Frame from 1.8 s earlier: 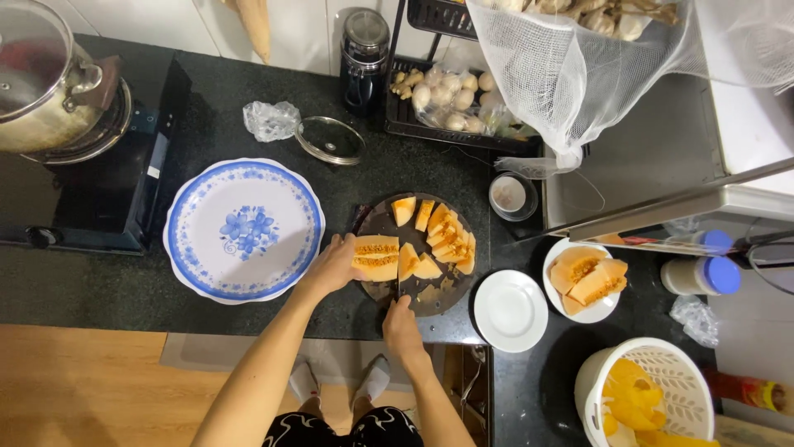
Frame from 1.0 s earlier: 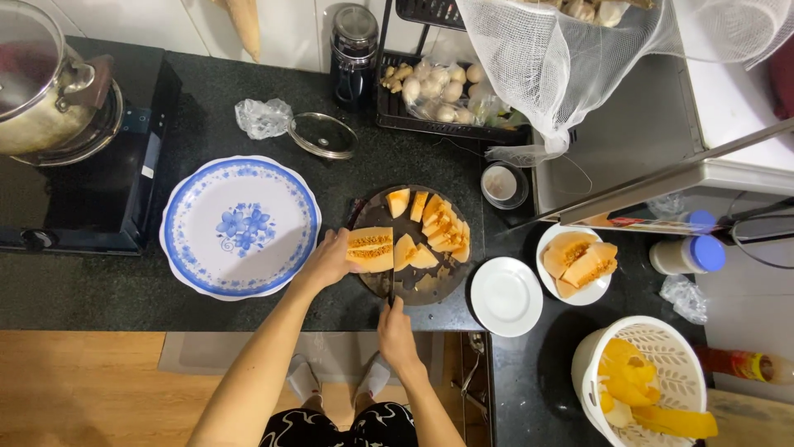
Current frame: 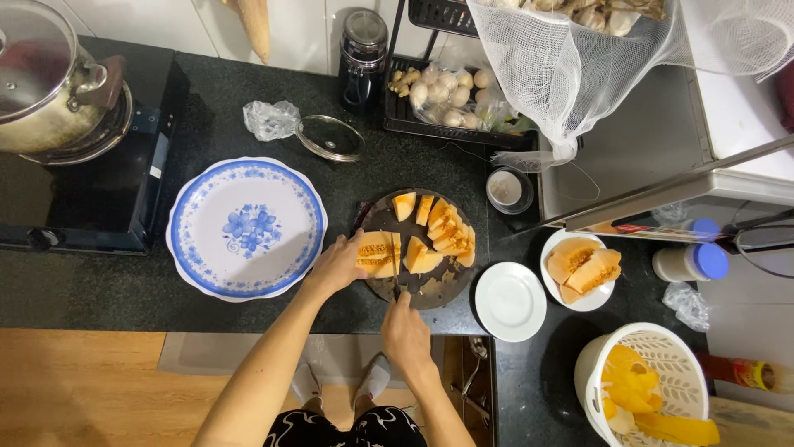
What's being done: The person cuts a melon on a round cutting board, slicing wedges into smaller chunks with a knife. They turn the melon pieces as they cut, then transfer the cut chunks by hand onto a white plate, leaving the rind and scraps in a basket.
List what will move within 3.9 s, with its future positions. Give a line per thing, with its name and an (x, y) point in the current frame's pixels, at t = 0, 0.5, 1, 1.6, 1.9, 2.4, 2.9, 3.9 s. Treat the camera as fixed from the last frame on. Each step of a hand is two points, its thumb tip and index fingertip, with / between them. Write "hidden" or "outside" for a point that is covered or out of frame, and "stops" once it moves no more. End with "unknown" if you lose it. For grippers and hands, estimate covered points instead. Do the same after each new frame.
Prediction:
black-handled kitchen knife: (395, 268) (393, 265) (402, 280) (386, 258) (385, 254) (384, 268) (389, 280) (384, 233)
left hand: (365, 275)/(358, 229) (365, 275)/(360, 229) (368, 272)/(357, 224) (364, 265)/(357, 225) (354, 261)/(358, 227) (366, 271)/(360, 226) (372, 265)/(358, 223) (360, 256)/(357, 225)
right hand: (391, 304)/(403, 303) (390, 294)/(396, 294) (391, 320)/(401, 326) (384, 295)/(396, 284) (384, 283)/(393, 277) (380, 308)/(388, 303) (384, 315)/(394, 317) (375, 260)/(389, 256)

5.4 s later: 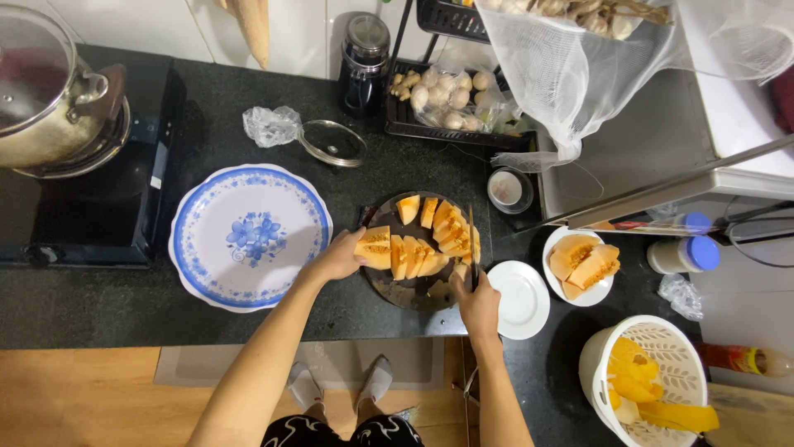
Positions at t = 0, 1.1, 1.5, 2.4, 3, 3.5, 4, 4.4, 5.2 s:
black-handled kitchen knife: (473, 251) (387, 256) (382, 256) (384, 262) (370, 256) (371, 264) (386, 281) (438, 297) (485, 299)
peeled melon wedge: (373, 247) (375, 247) (372, 244) (369, 243) (359, 239) (359, 242) (363, 249) (355, 245) (457, 288)
left hand: (364, 261)/(363, 227) (362, 261)/(362, 229) (359, 267)/(363, 227) (364, 257)/(360, 229) (352, 255)/(357, 225) (354, 250)/(357, 226) (368, 254)/(368, 237) (356, 248)/(354, 235) (441, 290)/(438, 285)
right hand: (457, 275)/(466, 277) (383, 284)/(394, 282) (378, 285)/(385, 284) (377, 295)/(386, 296) (366, 289)/(370, 291) (362, 295)/(371, 294) (375, 320)/(380, 323) (423, 332)/(419, 337) (474, 326)/(475, 324)

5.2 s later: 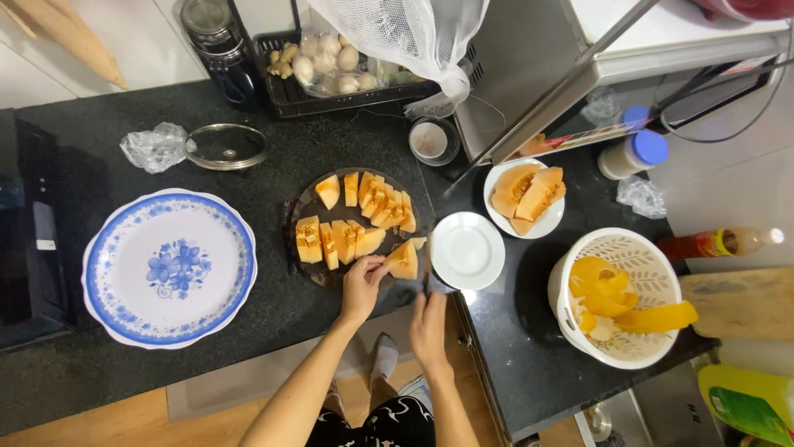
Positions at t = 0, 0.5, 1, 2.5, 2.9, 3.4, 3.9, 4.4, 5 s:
black-handled kitchen knife: (427, 264) (418, 251) (404, 281) (420, 247) (411, 260) (401, 282) (401, 278) (396, 276) (402, 267)
peeled melon wedge: (402, 260) (393, 257) (397, 263) (399, 259) (390, 260) (393, 260) (395, 256) (389, 253) (383, 249)
right hand: (421, 294)/(423, 292) (409, 275)/(406, 267) (404, 318)/(406, 313) (416, 274)/(416, 270) (408, 289)/(409, 289) (400, 319)/(406, 309) (401, 314)/(403, 308) (391, 302)/(398, 307) (403, 302)/(408, 306)

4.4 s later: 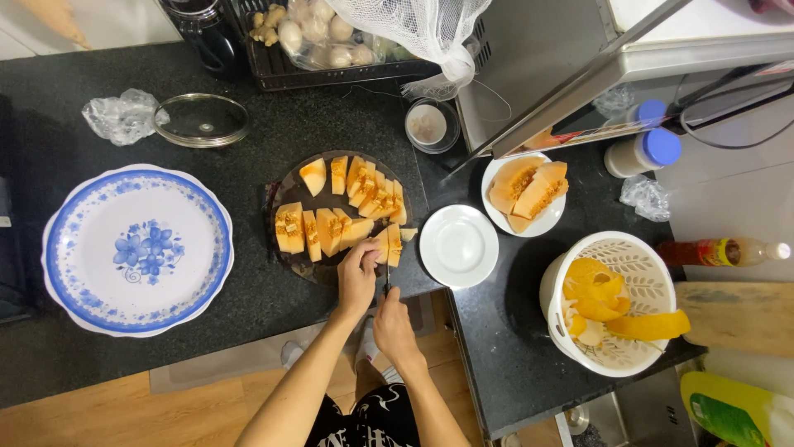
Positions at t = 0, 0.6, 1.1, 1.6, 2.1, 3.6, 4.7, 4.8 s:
black-handled kitchen knife: (387, 269) (394, 261) (421, 221) (494, 225) (456, 241) (379, 215) (508, 246) (504, 244)
peeled melon wedge: (381, 246) (373, 243) (372, 242) (440, 242) (458, 221) stops
cut melon chunk: (395, 245) (395, 245) (418, 253) (480, 251) (477, 239) stops
row of melon slices: (323, 231) (323, 231) (323, 231) (323, 231) (323, 231) (320, 230) (454, 249) (453, 250)
left hand: (373, 251)/(377, 245) (382, 255)/(377, 239) (380, 253)/(373, 239) (448, 251)/(445, 238) (398, 263)/(392, 249) (310, 257)/(294, 209) (445, 267)/(450, 223) (443, 266)/(445, 221)
right hand: (381, 297)/(387, 302) (393, 298)/(398, 302) (409, 267)/(426, 240) (469, 267)/(494, 243) (438, 272)/(449, 259) (322, 238)/(351, 229) (464, 259)/(486, 262) (468, 262)/(486, 263)

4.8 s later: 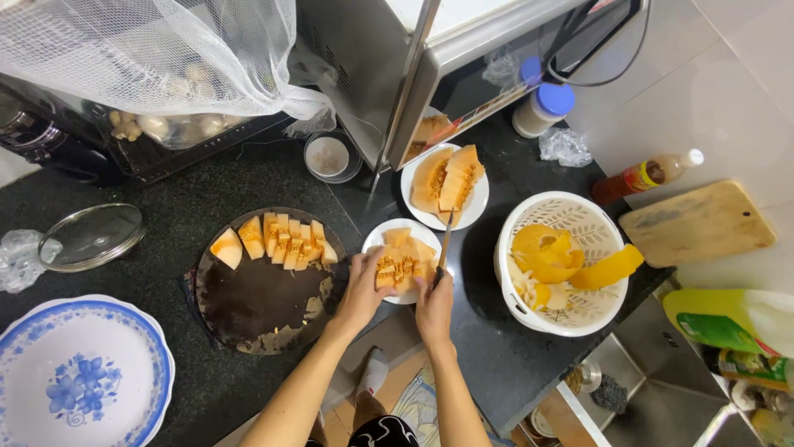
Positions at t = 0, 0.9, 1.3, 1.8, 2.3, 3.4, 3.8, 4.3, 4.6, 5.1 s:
black-handled kitchen knife: (445, 248) (463, 242) (458, 254) (346, 213) (345, 212) (301, 183) (265, 176) (238, 175) (238, 179) (230, 178)
bunch of melon chunks: (272, 238) (272, 238) (272, 238) (277, 240) (281, 239) (273, 230) (259, 227) (251, 225) (252, 225) (243, 223)
left hand: (394, 291)/(380, 247) (398, 299)/(370, 252) (378, 313)/(351, 267) (247, 267)/(217, 226) (250, 263)/(235, 234) (270, 255)/(256, 213) (267, 249)/(251, 214) (254, 243)/(249, 214) (252, 244)/(245, 214) (248, 240)/(236, 210)
right hand: (417, 278)/(435, 272) (445, 271)/(453, 276) (447, 285)/(459, 287) (326, 261)/(347, 254) (326, 254)/(342, 246) (278, 228)/(308, 216) (264, 214)/(276, 207) (253, 240)/(261, 200) (251, 249)/(264, 205) (243, 244)/(255, 204)

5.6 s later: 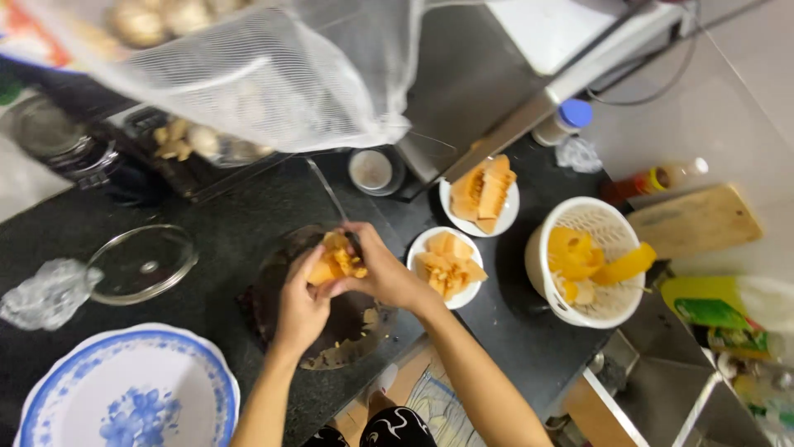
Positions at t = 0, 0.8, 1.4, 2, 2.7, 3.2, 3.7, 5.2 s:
black-handled kitchen knife: (335, 205) (498, 222) (505, 233) (503, 232) (508, 267) (449, 272) (536, 363) (541, 355)
bunch of melon chunks: (336, 260) (436, 248) (429, 242) (431, 241) (434, 247) (440, 253) stops
left hand: (339, 278)/(321, 242) (440, 254)/(456, 225) (441, 255)/(446, 221) (453, 255)/(440, 227) (459, 280)/(464, 248) (346, 290)/(318, 264) (503, 255)/(508, 244) (511, 197)/(512, 195)
right hand: (334, 291)/(340, 227) (468, 260)/(485, 238) (472, 255)/(487, 246) (476, 262)/(491, 252) (486, 297)/(495, 287) (439, 304)/(444, 291) (508, 377)/(510, 374) (520, 367)/(529, 377)

